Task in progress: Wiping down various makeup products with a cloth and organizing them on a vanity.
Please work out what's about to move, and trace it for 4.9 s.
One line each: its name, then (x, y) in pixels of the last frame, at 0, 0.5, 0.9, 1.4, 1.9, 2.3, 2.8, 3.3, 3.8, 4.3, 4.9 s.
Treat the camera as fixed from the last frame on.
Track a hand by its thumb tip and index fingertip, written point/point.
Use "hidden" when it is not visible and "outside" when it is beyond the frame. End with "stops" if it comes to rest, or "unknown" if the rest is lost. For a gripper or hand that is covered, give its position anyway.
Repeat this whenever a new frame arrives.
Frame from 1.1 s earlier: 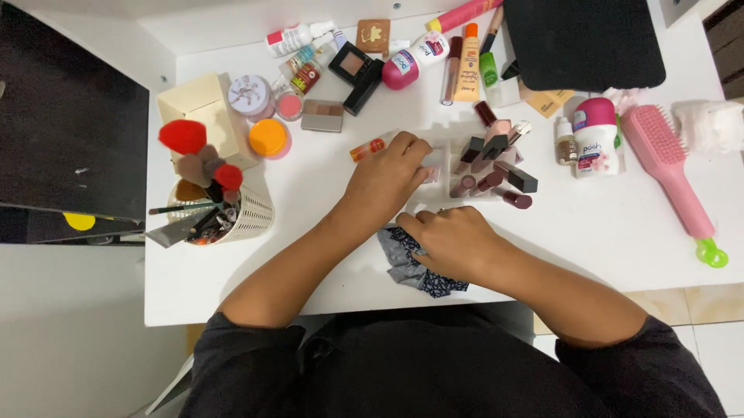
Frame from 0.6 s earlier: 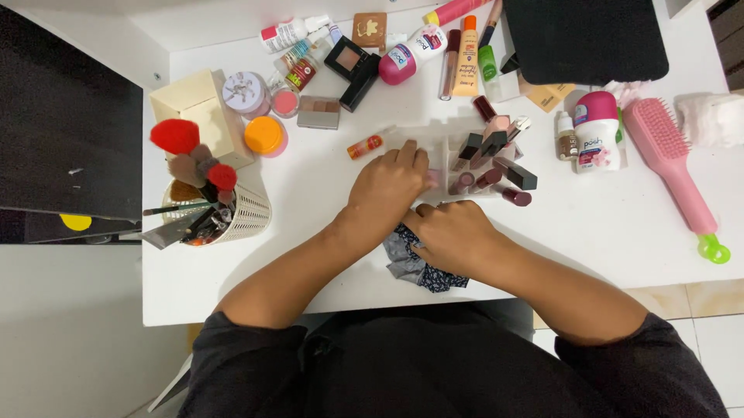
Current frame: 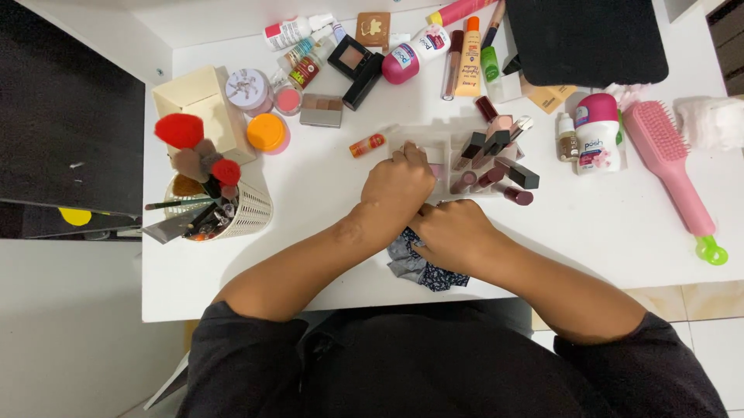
small white makeup case: (431, 154) (417, 151) (420, 151) (421, 151) (423, 152) (424, 150) (422, 158) (420, 165) (418, 172) (405, 172) (405, 172)
left hand: (410, 171)/(410, 155) (413, 177)/(418, 162) (417, 185)/(419, 182) (427, 181)/(429, 146) (423, 185)/(432, 154) (422, 171)/(430, 146) (441, 166)/(420, 138) (440, 179)/(420, 169) (407, 194)/(413, 177) (399, 172)/(411, 149) (380, 143)/(391, 131)
right hand: (425, 244)/(422, 225) (423, 247)/(423, 225) (424, 247)/(419, 225) (425, 245)/(403, 213) (422, 244)/(408, 217) (424, 244)/(419, 222) (423, 245)/(413, 221) (424, 248)/(425, 231) (423, 242)/(412, 217) (422, 239)/(410, 210) (418, 241)/(403, 212)

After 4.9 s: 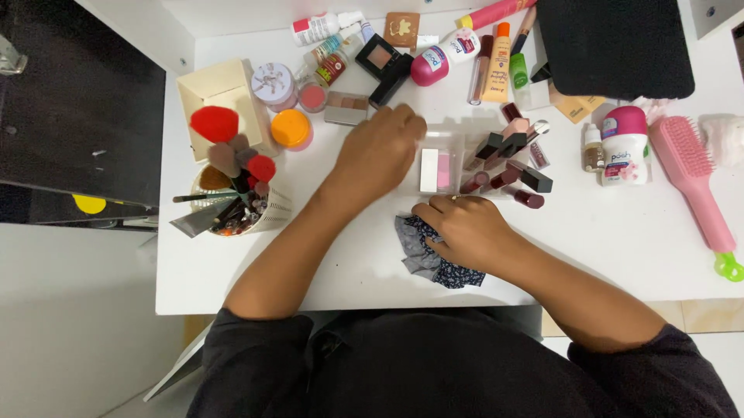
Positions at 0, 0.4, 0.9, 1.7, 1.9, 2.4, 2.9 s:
clear organizer with lipsticks: (472, 165) (472, 165) (472, 165) (439, 172) stops
small white makeup case: (429, 170) (429, 170) (429, 170) (395, 175) hidden hidden hidden
small pink makeup case: (444, 171) (444, 171) (444, 171) (410, 181) hidden hidden hidden
navy floral cloth: (437, 254) (429, 251) (438, 257) (461, 259) (473, 258) stops
left hand: (403, 142)/(415, 131) (358, 115)/(359, 101) (404, 150)/(396, 126) (398, 166)/(388, 126) (454, 212)/(432, 132) (459, 200)/(425, 130) (458, 201)/(426, 131)
right hand: (433, 242)/(421, 212) (424, 235)/(409, 206) (432, 236)/(422, 209) (479, 254)/(471, 235) (517, 216)/(544, 205) (483, 161)/(507, 137) (480, 171)/(498, 141)

